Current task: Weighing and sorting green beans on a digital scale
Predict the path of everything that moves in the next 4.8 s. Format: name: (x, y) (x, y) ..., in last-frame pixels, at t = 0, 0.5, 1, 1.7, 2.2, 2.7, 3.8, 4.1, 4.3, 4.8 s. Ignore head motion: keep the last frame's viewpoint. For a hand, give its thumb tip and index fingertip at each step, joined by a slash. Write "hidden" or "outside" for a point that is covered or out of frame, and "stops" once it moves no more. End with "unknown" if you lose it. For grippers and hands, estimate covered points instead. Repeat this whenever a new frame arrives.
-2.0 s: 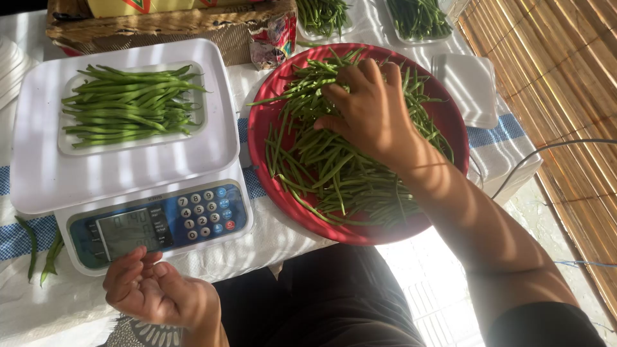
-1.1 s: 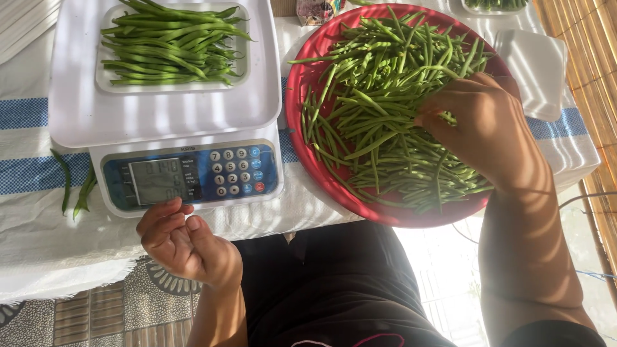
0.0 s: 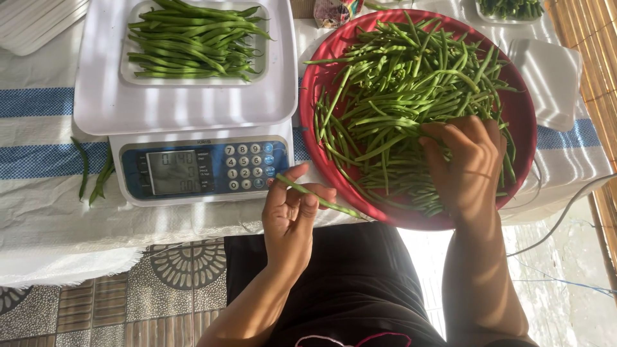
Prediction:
bunch of green beans: (318, 199) (328, 198) (338, 187) (333, 196) (342, 198) (339, 183) (330, 197) (330, 196) (334, 197) (336, 202)
left hand: (311, 194)/(305, 166) (323, 193)/(325, 178) (337, 189)/(340, 165) (323, 186)/(327, 175) (334, 187)/(339, 175) (330, 182)/(336, 170) (316, 187)/(318, 173) (321, 187)/(324, 175) (329, 190)/(332, 177) (333, 199)/(340, 181)
right hand: (421, 138)/(424, 130) (417, 141)/(420, 136) (363, 202)/(374, 202) (425, 130)/(429, 129) (456, 138)/(458, 143) (386, 200)/(392, 196) (441, 145)/(433, 148) (437, 117)/(446, 134) (349, 186)/(345, 184) (330, 193)/(334, 189)

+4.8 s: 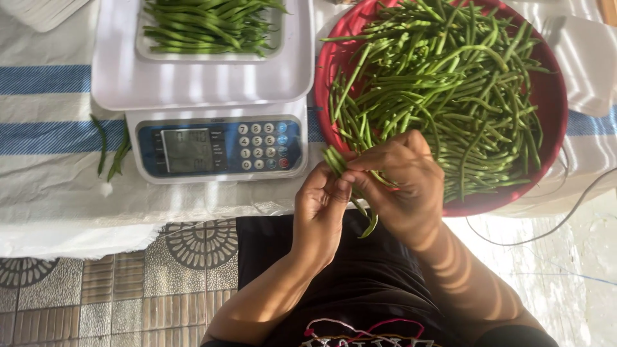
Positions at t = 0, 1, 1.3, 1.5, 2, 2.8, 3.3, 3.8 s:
bunch of green beans: (351, 181) (354, 186) (358, 185) (352, 183) (350, 181) (335, 182) (326, 189) (347, 192)
left hand: (348, 179)/(355, 160) (346, 174)/(353, 161) (348, 173)/(359, 162) (337, 173)/(344, 159) (336, 173)/(343, 159) (327, 177)/(330, 156) (313, 171)/(317, 159) (338, 172)/(343, 158)
right hand: (345, 171)/(349, 167) (501, 144)/(504, 140) (398, 180)/(403, 172) (391, 184)/(385, 182) (383, 187)/(383, 190) (351, 204)/(354, 195) (463, 168)/(461, 161) (395, 157)/(392, 156)

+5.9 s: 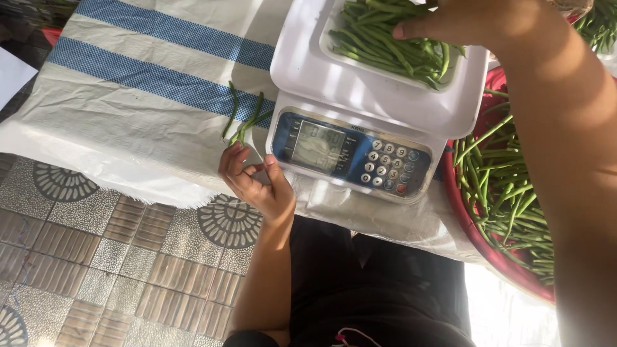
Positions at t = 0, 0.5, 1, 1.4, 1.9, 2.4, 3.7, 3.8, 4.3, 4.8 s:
bunch of green beans: hidden hidden hidden hidden hidden hidden (552, 209) (550, 210) (537, 239) (519, 220)
left hand: (266, 158)/(248, 151) (268, 156)/(250, 148) (265, 161)/(258, 166) (283, 181)/(263, 175) (328, 191)/(307, 181) (350, 198)/(334, 189) (546, 199)/(537, 169) (539, 201)/(534, 182) (517, 259)/(519, 230) (527, 226)/(528, 216)

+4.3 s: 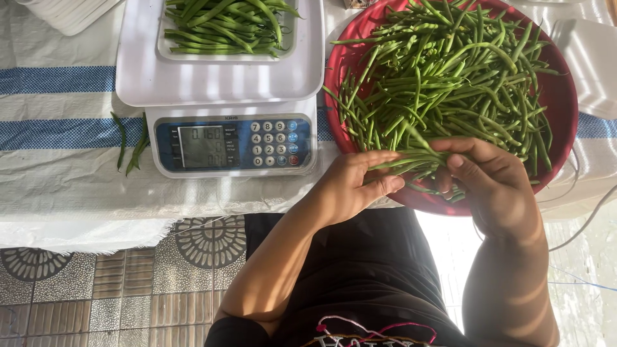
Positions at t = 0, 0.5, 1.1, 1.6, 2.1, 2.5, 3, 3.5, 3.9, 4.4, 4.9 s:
bunch of green beans: (413, 161) (389, 149) (386, 143) (385, 148) (396, 157) (396, 159) (345, 158) outside outside hidden hidden
left hand: (401, 185)/(404, 159) (396, 152)/(398, 143) (388, 155)/(389, 148) (389, 163)/(391, 160) (401, 179)/(400, 173) (400, 193)/(407, 177) (351, 171)/(363, 160) (120, 181)/(102, 181) (116, 179)/(113, 177) (118, 179)/(118, 176) (118, 178)/(118, 174)
right hand: (455, 158)/(439, 142) (411, 161)/(408, 150) (391, 167)/(389, 171) (391, 158)/(401, 147) (401, 144)/(403, 150) (398, 142)/(408, 165) (335, 168)/(336, 167) outside outside (230, 59)/outside (235, 55)/outside

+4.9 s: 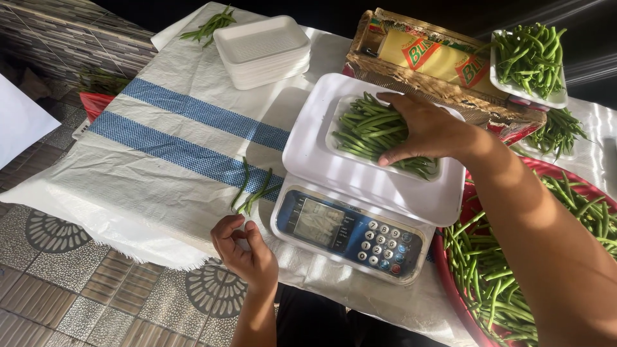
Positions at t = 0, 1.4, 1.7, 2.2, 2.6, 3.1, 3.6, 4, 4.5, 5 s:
bunch of green beans: hidden hidden hidden hidden (603, 300) outside (493, 326) (492, 346) outside (466, 335)
left hand: (246, 224)/(244, 219) (251, 228)/(242, 223) (271, 251)/(255, 253) (320, 265)/(314, 263) (398, 287)/(401, 282) (471, 339)/outside outside/(484, 346) outside/(497, 342) outside (472, 342)/(477, 334)
right hand: (383, 164)/(379, 98) outside outside (562, 335)/(562, 333) outside outside (568, 344)/(566, 331) outside outside outside/(572, 346)

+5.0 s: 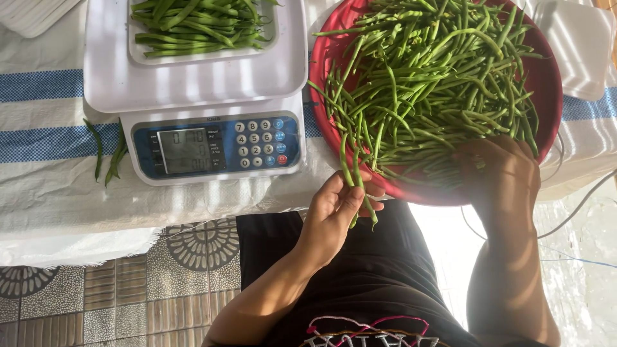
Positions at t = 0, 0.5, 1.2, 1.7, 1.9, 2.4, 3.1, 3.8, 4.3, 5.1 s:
bunch of green beans: (358, 183) (348, 181) (349, 188) (363, 191) (367, 188) (372, 185) (360, 186) (375, 187) (368, 180) (355, 182)
left hand: (361, 188)/(369, 178) (354, 186)/(361, 173) (351, 187)/(356, 178) (365, 191)/(372, 181) (372, 194)/(380, 187) (378, 199)/(379, 194) (364, 199)/(371, 198) (380, 196)/(389, 191) (375, 186)/(382, 174) (362, 189)/(365, 179)
right hand: (465, 153)/(462, 148) (361, 200)/(363, 197) (444, 157)/(445, 130) (472, 132)/(478, 138) (405, 192)/(422, 179) (376, 189)/(383, 179) (415, 158)/(416, 159) (428, 194)/(418, 194) (387, 209)/(381, 205) (371, 197)/(363, 179)

